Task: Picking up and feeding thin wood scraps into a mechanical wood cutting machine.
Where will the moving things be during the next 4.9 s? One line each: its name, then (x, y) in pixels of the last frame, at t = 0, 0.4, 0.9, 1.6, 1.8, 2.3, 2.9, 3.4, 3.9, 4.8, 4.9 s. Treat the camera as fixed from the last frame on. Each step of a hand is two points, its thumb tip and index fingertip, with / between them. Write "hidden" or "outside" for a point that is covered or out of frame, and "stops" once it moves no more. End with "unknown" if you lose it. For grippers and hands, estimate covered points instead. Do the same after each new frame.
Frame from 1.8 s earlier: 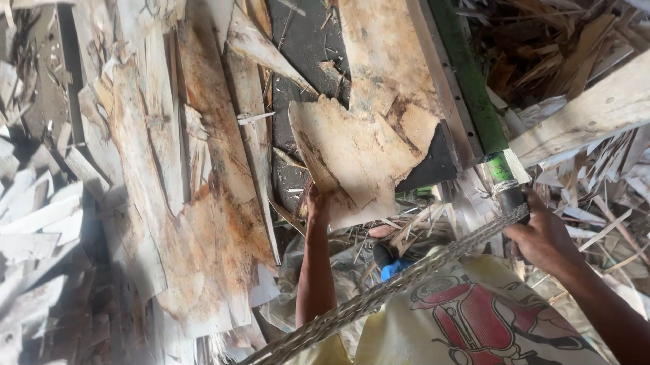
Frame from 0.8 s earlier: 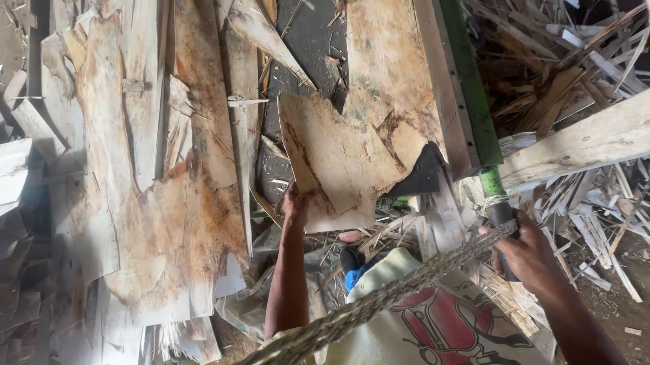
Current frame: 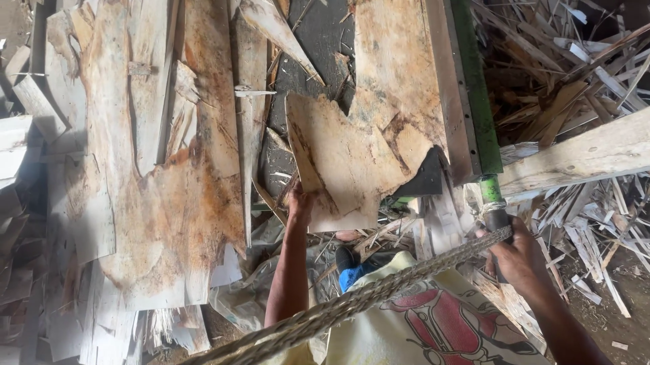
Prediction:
long orange-brown veneer sheet: (386, 103) (387, 100) (384, 93) (378, 68) (378, 68) (378, 68) (375, 71) (372, 65) (347, 102) (315, 150) (322, 149)
green cutter blade arm with handle: (481, 127) (480, 126) (474, 128) (478, 91) (488, 61) (456, 96) (479, 103) (488, 118) stops
left hand: (320, 192)/(315, 178) (317, 184)/(313, 170) (319, 188)/(305, 172) (531, 193)/(556, 191) (573, 174)/(558, 159) (503, 201)/(485, 205) (371, 206)/(363, 171) (332, 187)/(325, 166) (334, 244)/(332, 229) (337, 271)/(350, 264) (320, 262)/(337, 255)
right hand: (479, 233)/(489, 223) (480, 233)/(490, 221) (473, 234)/(482, 228) (492, 219)/(504, 208) (518, 198)/(525, 205) (461, 217)/(468, 217) (476, 228)/(487, 209) (471, 231)/(477, 218) (461, 249)/(444, 236) (411, 254)/(401, 244) (430, 253)/(410, 248)

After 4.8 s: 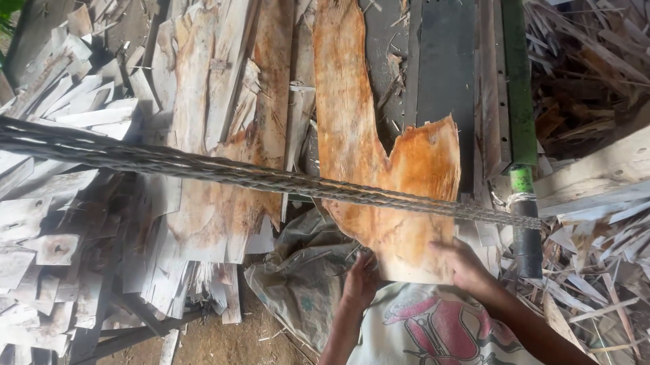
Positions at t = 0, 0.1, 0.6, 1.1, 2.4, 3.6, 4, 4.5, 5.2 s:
long orange-brown veneer sheet: (355, 142) (363, 142) (394, 156) (441, 148) (451, 96) (454, 97) (448, 104) (450, 103) (441, 116)
green cutter blade arm with handle: (520, 117) (520, 117) (520, 117) (520, 117) (534, 112) (507, 133) (503, 126) (503, 130) (516, 124)
left hand: (360, 252)/(374, 250) (346, 243)/(363, 241) (362, 209)/(364, 209) (409, 190)/(408, 183) (434, 175)/(431, 164) (436, 167)/(431, 163) (433, 165)/(431, 158) (436, 160)/(430, 156) (428, 177)/(422, 167)
right hand: (432, 243)/(425, 236) (450, 242)/(433, 240) (497, 279)/(495, 276) (526, 264)/(520, 266) (559, 249)/(533, 217) (499, 240)/(509, 216) (503, 241)/(515, 219) (503, 234)/(511, 225) (517, 236)/(528, 226)

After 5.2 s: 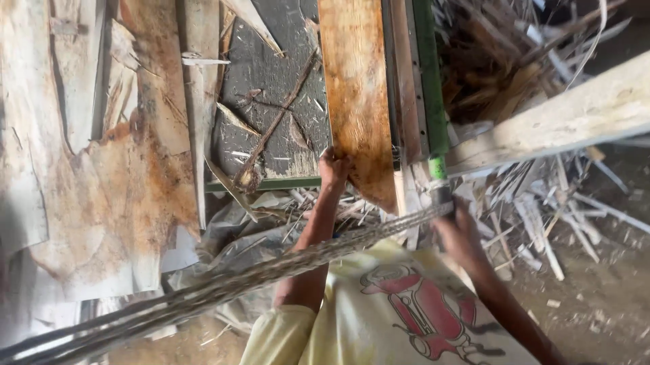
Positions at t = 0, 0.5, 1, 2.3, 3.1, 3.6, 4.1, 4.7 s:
long orange-brown veneer sheet: (355, 86) (358, 102) (370, 104) (353, 109) (350, 66) (331, 82) (329, 83) (293, 125)
green cutter blade arm with handle: (432, 106) (450, 101) (450, 101) (450, 101) (450, 101) (450, 101) (450, 101) (433, 117)
short pale veneer piece with dark streak: hidden hidden hidden (477, 152) (144, 48) (131, 158) stops
left hand: (349, 158)/(342, 147) (352, 172)/(348, 161) (351, 166)/(347, 158) (331, 190)/(314, 178) (328, 204)/(314, 197) (298, 193)/(299, 183) (274, 190)/(276, 182) (271, 201)/(284, 200)
right hand: (436, 217)/(444, 203) (401, 207)/(409, 190) (406, 214)/(415, 201) (471, 219)/(479, 226) (288, 155)/(293, 91) (492, 155)/(493, 142) (443, 212)/(435, 202) (460, 233)/(438, 213)

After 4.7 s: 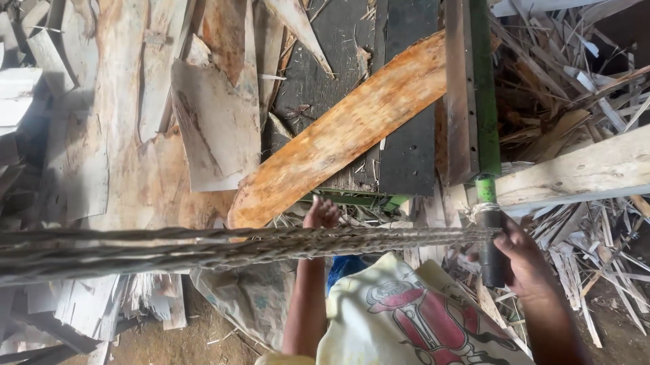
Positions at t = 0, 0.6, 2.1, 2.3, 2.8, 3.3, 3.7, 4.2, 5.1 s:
long orange-brown veneer sheet: (345, 132) (322, 138) (297, 111) (301, 120) (332, 95) (406, 112) (411, 85) (422, 80) (425, 81)
green cutter blade arm with handle: (484, 127) (493, 133) (460, 142) (470, 135) (489, 115) (494, 117) (491, 117) (489, 119) (481, 129)
left hand: (313, 198)/(324, 200) (287, 173)/(277, 169) (271, 117)/(276, 124) (274, 128)/(277, 132) (307, 60)/(295, 65) (386, 217)/(381, 200) (389, 174)/(380, 147) (395, 149)/(389, 122) (394, 138)/(390, 117)
right hand: (504, 237)/(481, 219) (471, 251)/(482, 224) (445, 236)/(460, 225) (455, 234)/(469, 221) (492, 223)/(483, 217) (482, 223)/(484, 209) (475, 229)/(484, 211) (476, 226)/(488, 206) (469, 233)/(484, 210)

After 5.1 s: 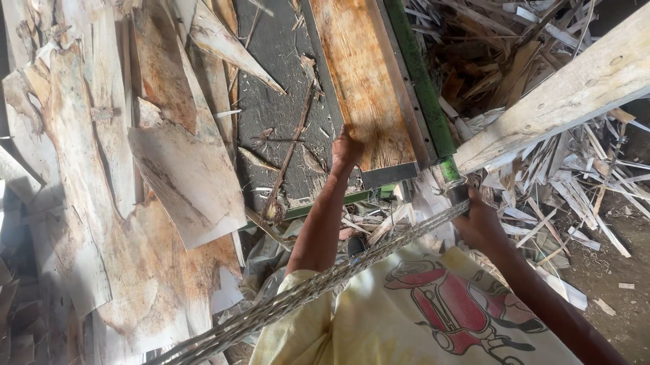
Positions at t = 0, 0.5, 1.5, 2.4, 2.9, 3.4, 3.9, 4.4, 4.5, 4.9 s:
long orange-brown veneer sheet: (364, 79) (361, 73) (364, 66) (365, 67) (355, 60) (283, 124) (207, 156) (222, 148) (235, 150) (271, 141)
green cutter blade arm with handle: (432, 112) (429, 116) (445, 88) (441, 106) (439, 103) (435, 109) (431, 112) (431, 110) (433, 108) (435, 117)
left hand: (355, 142)/(344, 122) (363, 147)/(344, 125) (539, 185)/(492, 187) (384, 160)/(348, 155) (362, 158)/(346, 150) (241, 271)/(259, 230) (166, 234)/(162, 234) (209, 181)/(196, 180) (213, 177)/(199, 174) (232, 165)/(230, 172)
right hand: (455, 216)/(463, 188) (447, 216)/(458, 192) (471, 218)/(471, 215) (462, 222)/(467, 202) (459, 222)/(466, 206) (458, 224)/(461, 216) (456, 228)/(458, 212) (449, 222)/(458, 206) (450, 219)/(460, 204) (453, 215)/(464, 202)

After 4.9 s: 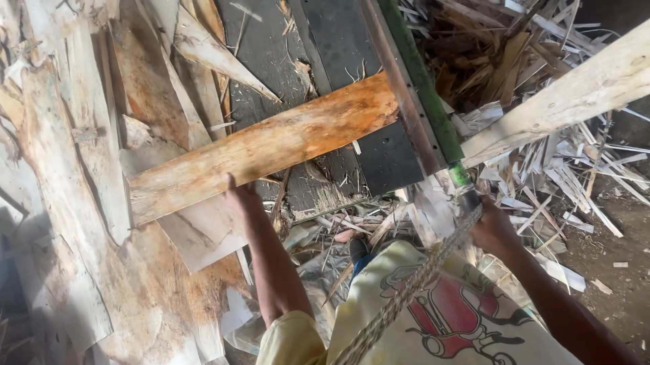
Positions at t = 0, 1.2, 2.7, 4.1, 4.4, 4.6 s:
long orange-brown veneer sheet: (266, 147) (268, 151) outside outside stops
green cutter blade arm with handle: (437, 117) (436, 116) hidden (147, 351) stops
short pale veneer piece with dark streak: (193, 218) (193, 218) (193, 218) (150, 229) (143, 210) (142, 237)
left hand: (227, 175)/(224, 181) (265, 164)/(264, 162) (163, 351)/(158, 340) (171, 280)/(140, 279) (153, 271)/(142, 262) (159, 299)/(143, 293)
right hand: (461, 214)/(470, 201) (467, 205)/(464, 204) (355, 256)/(345, 248) (276, 318)/(279, 305) (293, 314)/(296, 302) (314, 303)/(316, 289)

